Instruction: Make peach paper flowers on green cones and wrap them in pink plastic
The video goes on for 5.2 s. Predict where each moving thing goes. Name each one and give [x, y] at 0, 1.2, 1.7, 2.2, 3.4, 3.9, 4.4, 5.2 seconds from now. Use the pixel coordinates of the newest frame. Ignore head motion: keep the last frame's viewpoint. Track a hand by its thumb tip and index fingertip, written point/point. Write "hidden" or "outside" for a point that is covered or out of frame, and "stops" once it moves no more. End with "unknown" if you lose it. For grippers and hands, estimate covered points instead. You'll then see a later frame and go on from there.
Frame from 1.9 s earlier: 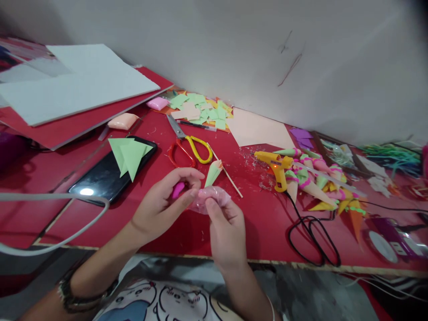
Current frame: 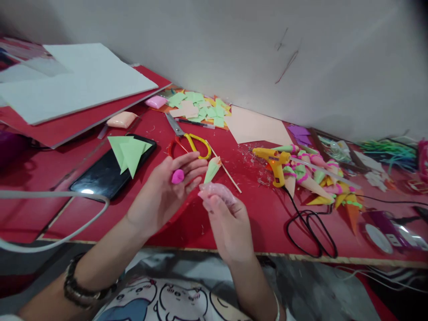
pink plastic wrapper: [217, 193] [209, 199] [204, 206] [204, 196] [212, 176] [181, 135] [185, 122] [190, 106]
magenta clay ball: [178, 177] [186, 190] [184, 188] [181, 189] [178, 189] [159, 129] hidden hidden
left hand: [179, 158]/[200, 159] [197, 176]/[208, 178] [200, 204]/[201, 197] [198, 192]/[193, 196] [200, 186]/[197, 186] [186, 131]/[179, 138] unknown
right hand: [209, 197]/[205, 195] [224, 188]/[214, 198] [208, 198]/[209, 196] [201, 211]/[204, 187] [215, 196]/[219, 179] [216, 202]/[206, 202] [216, 200]/[209, 199] unknown

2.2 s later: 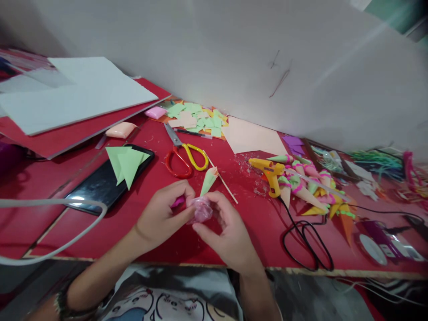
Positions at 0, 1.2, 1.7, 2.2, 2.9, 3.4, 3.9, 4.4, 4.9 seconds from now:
pink plastic wrapper: [201, 210] [209, 190] [179, 148] [184, 134] [188, 120] stops
magenta clay ball: [178, 202] [175, 203] [158, 143] hidden hidden hidden hidden [224, 205] [218, 202]
left hand: [194, 204]/[189, 209] [197, 199]/[194, 199] [184, 145]/[177, 151] unknown
right hand: [197, 225]/[200, 200] [212, 209]/[215, 192] [212, 215]/[203, 215] [213, 213]/[205, 211] unknown

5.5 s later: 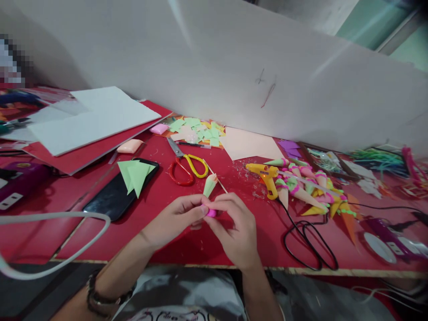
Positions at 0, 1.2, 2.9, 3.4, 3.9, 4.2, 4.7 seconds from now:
magenta clay ball: [211, 212] [231, 194] hidden hidden hidden hidden [242, 192]
left hand: [210, 209]/[210, 216] [181, 179]/[181, 194] [170, 181]/[208, 166] unknown
right hand: [208, 217]/[205, 210] [231, 195]/[232, 187] [156, 272]/[176, 197] [127, 296]/[146, 201] [155, 239]/[183, 177] [186, 225]/[177, 201] [238, 196]/[239, 183]

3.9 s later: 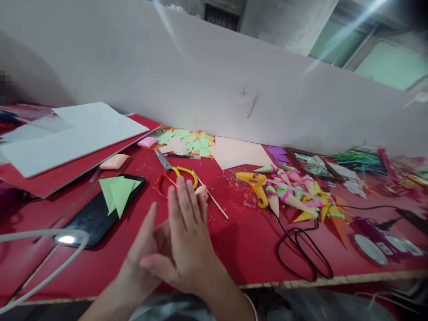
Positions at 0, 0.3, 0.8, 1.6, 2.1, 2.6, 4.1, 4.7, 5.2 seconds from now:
magenta clay ball: hidden hidden [230, 205] [222, 215] [220, 210] [220, 220] hidden [235, 207] [227, 209]
green cone with peach swirl: [201, 191] [201, 191] [201, 191] [208, 194] [194, 214] [190, 218] [184, 226] [183, 227] [187, 225]
left hand: [177, 205]/[209, 201] [151, 197]/[183, 185] [199, 211]/[207, 196] [210, 198]/[210, 192] [193, 223]/[205, 206] [191, 226]/[200, 212] [188, 231]/[195, 218] stops
right hand: [134, 266]/[166, 194] [170, 246]/[161, 219] [226, 210]/[227, 196] [219, 218]/[216, 206] [219, 214]/[219, 204] [220, 214]/[212, 218] [236, 206]/[239, 209] [239, 204]/[230, 200] [224, 209]/[226, 206]

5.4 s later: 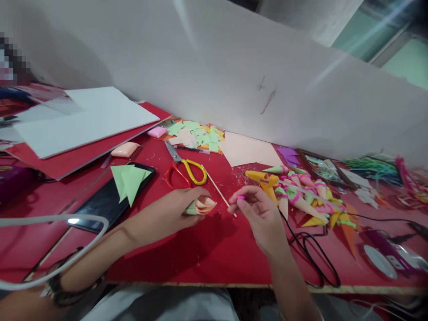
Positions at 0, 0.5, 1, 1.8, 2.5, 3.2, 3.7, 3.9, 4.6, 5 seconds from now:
magenta clay ball: [240, 199] [220, 184] [218, 194] [218, 190] [215, 189] [214, 187] [190, 162] [185, 158] [180, 155] [190, 163]
small magenta clay piece: hidden hidden hidden hidden hidden hidden hidden hidden [190, 187] [216, 183]
green cone with peach swirl: [200, 207] [196, 200] [197, 207] [199, 200] [198, 197] [198, 197] [180, 174] [176, 172] [173, 170] [180, 177]
left hand: [198, 211]/[211, 198] [197, 203]/[200, 195] [197, 215]/[201, 204] [202, 206]/[209, 195] [200, 203]/[205, 189] [200, 202]/[204, 190] [188, 174]/[187, 167] [187, 172]/[183, 164] [184, 171]/[179, 164] [191, 179]/[187, 172]
right hand: [240, 199]/[239, 196] [220, 184]/[216, 184] [213, 194]/[212, 197] [218, 188]/[215, 188] [216, 192]/[213, 187] [217, 192]/[216, 180] [215, 191]/[211, 185] [199, 200]/[191, 186] [193, 196]/[182, 190] [216, 188]/[213, 187]

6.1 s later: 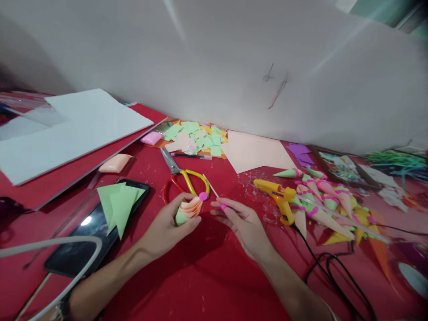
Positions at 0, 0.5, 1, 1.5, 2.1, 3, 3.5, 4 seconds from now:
magenta clay ball: [203, 196] [215, 214] [216, 214] [216, 213] [215, 215] [215, 216] [186, 183] [196, 193]
small magenta clay piece: [223, 207] [229, 206] [230, 206] [223, 211] [221, 213] [219, 215] [187, 178] [197, 187]
green cone with peach swirl: [189, 210] [198, 222] [199, 222] [199, 222] [199, 222] [199, 223] [185, 211] [195, 216]
left hand: [199, 215]/[197, 204] [205, 231]/[206, 218] [204, 230]/[205, 219] [203, 229]/[206, 219] [201, 229]/[207, 217] [203, 230]/[207, 222] [198, 212]/[205, 199] [206, 221]/[206, 200]
right hand: [227, 207]/[219, 201] [228, 206]/[225, 203] [229, 208]/[227, 200] [227, 214]/[220, 206] [224, 214]/[216, 207] [223, 214]/[218, 213] [219, 216]/[213, 210] [192, 251]/[192, 245]

